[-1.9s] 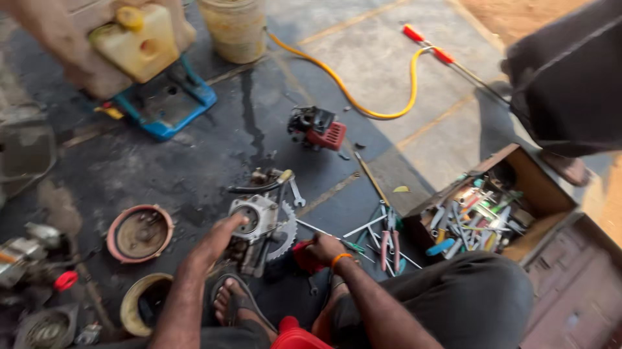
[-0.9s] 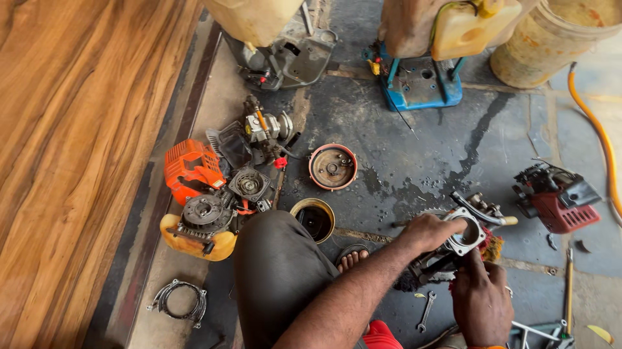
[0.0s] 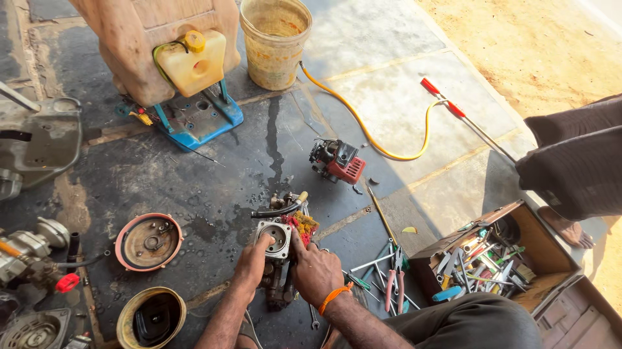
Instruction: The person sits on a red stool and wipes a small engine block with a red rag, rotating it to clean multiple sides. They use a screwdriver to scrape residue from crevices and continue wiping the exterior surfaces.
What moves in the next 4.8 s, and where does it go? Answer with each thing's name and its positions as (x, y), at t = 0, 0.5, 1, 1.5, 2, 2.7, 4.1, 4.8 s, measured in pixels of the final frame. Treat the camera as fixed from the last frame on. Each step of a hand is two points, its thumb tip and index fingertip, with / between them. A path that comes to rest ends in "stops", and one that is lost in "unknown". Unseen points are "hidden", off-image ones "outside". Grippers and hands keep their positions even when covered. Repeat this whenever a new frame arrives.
red and yellow rag: (302, 227) (293, 227) (311, 232) (287, 262) (287, 262) (312, 253) (295, 231) (302, 234)
left hand: (270, 237)/(280, 243) (272, 227)/(279, 239) (273, 221)/(281, 242) (272, 219)/(281, 233) (272, 220)/(282, 236) (274, 228)/(281, 238) (273, 225)/(274, 222) (273, 229)/(281, 240)
right hand: (301, 265)/(300, 226) (296, 265)/(296, 224) (323, 205)/(321, 214) (277, 159)/(272, 162) (238, 130)/(233, 154) (312, 244)/(305, 257) (299, 228)/(291, 218) (301, 234)/(306, 233)

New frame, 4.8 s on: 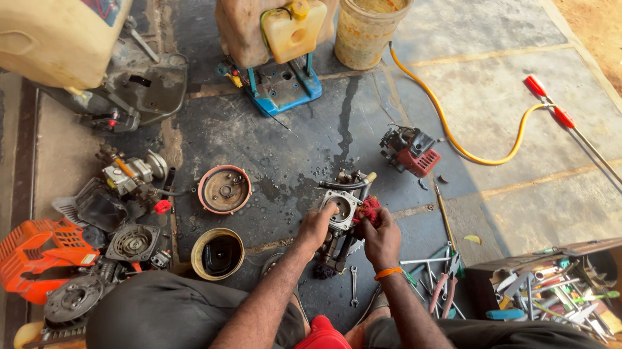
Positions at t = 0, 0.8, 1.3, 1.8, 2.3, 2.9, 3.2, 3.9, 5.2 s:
red and yellow rag: (367, 213) (369, 208) (358, 197) (362, 225) (379, 199) (369, 189) (361, 194) (362, 192) (372, 204)
right hand: (362, 215)/(366, 215) (360, 219)/(358, 204) (357, 202)/(359, 195) (361, 209)/(357, 197) (382, 196)/(382, 187) (361, 205)/(360, 194) (361, 219)/(357, 204) (359, 207)/(363, 204) (361, 221)/(365, 217)

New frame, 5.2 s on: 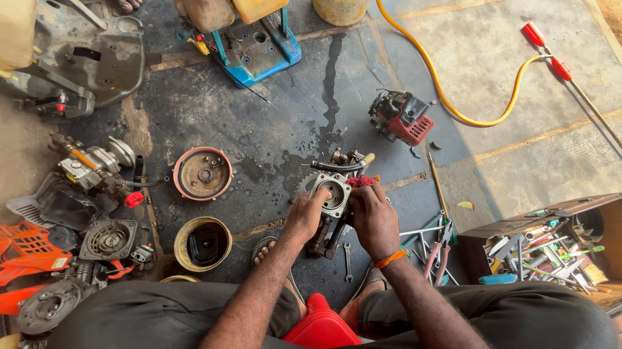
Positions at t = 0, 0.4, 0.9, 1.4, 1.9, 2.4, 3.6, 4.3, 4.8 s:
red and yellow rag: (362, 183) (364, 194) (360, 190) (373, 190) (363, 199) stops
left hand: (326, 191)/(329, 203) (325, 190)/(327, 199) (324, 188)/(326, 197) (323, 187)/(324, 193) (325, 187)/(330, 200) (324, 188)/(330, 196) (323, 192)/(327, 199) (319, 194)/(328, 200) (317, 191)/(320, 184)
right hand: (351, 198)/(355, 194) (362, 202)/(363, 199) (362, 191)/(360, 180) (374, 179)/(375, 178) (334, 226)/(336, 209) (338, 230)/(340, 208) (338, 229)/(344, 223) (343, 215)/(332, 226) (341, 210)/(329, 222)

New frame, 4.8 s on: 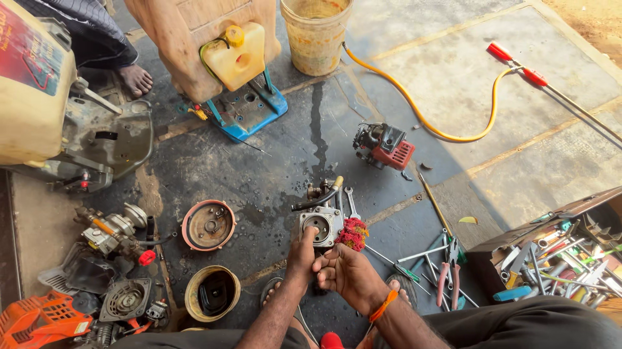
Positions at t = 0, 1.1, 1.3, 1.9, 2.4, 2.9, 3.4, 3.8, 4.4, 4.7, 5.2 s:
red and yellow rag: (352, 234) (344, 245) (366, 235) (348, 232) (347, 256) (337, 265) (341, 263) (346, 262) (347, 263) (345, 263) (342, 260)
left hand: (311, 229)/(315, 222) (313, 230)/(317, 225) (314, 231)/(318, 229) (314, 230)/(320, 229) (315, 228)/(320, 226) (316, 228)/(322, 226) (316, 229)/(320, 223) (315, 229)/(321, 230) (316, 228)/(326, 235) (317, 228)/(325, 240) (315, 229)/(322, 228)
right hand: (334, 244)/(324, 257) (343, 247)/(353, 242) (382, 225)/(384, 226) (345, 244)/(358, 244) (341, 266)/(347, 257) (345, 264)/(347, 252) (342, 294)/(333, 272) (351, 294)/(340, 264) (355, 302)/(341, 274) (362, 267)/(359, 270) (335, 249)/(330, 251)

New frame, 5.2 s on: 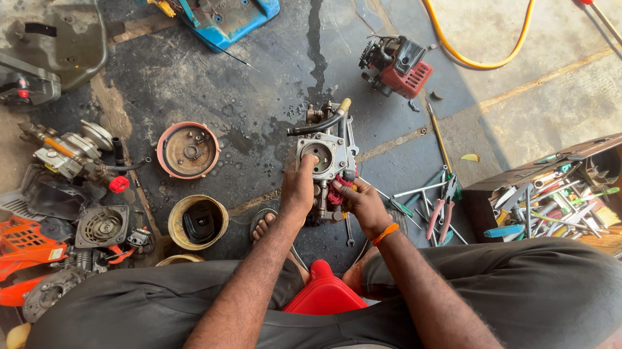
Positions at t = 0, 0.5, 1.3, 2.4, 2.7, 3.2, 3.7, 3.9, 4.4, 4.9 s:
small silver engine block with black hose: (324, 164) (324, 164) (324, 164) (325, 159) (326, 150) (326, 150) (326, 159) stops
red and yellow rag: (340, 191) (352, 211) (346, 185) (329, 185) (329, 191) (330, 187) (326, 197) (326, 203) (322, 204) (366, 187)
left hand: (312, 157)/(319, 156) (312, 155)/(317, 153) (311, 154)/(319, 152) (313, 140)/(319, 147) (314, 134)/(321, 154) (315, 131)/(321, 146) (312, 143)/(321, 141) (313, 147)/(321, 148) stops
right hand: (333, 179)/(327, 181) (358, 214)/(356, 206) (336, 210)/(334, 193) (327, 192)/(335, 174) (313, 174)/(320, 164) (321, 172)/(325, 161) (330, 199)/(331, 189) (333, 211)/(332, 197) (329, 205)/(328, 194) (386, 172)/(375, 173)

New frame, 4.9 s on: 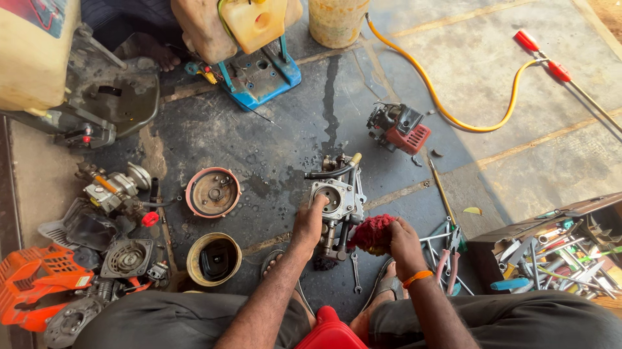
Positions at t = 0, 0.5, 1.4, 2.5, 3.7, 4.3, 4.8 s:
small silver engine block with black hose: (334, 207) (330, 208) (331, 207) (333, 208) (332, 203) (329, 185) (345, 195)
red and yellow rag: (372, 235) (369, 204) (361, 212) (365, 201) (370, 269) (392, 232) (384, 244)
left hand: (324, 196)/(330, 200) (321, 191)/(324, 206) (327, 183)/(325, 205) (324, 193)/(327, 198) (325, 188)/(329, 199) (333, 186)/(308, 178) (358, 225)/(332, 172)
right hand: (391, 221)/(381, 222) (382, 177)/(379, 176) (354, 223)/(354, 214) (355, 176)/(365, 179) (362, 253)/(360, 246) (393, 216)/(404, 213) (380, 217)/(393, 214)

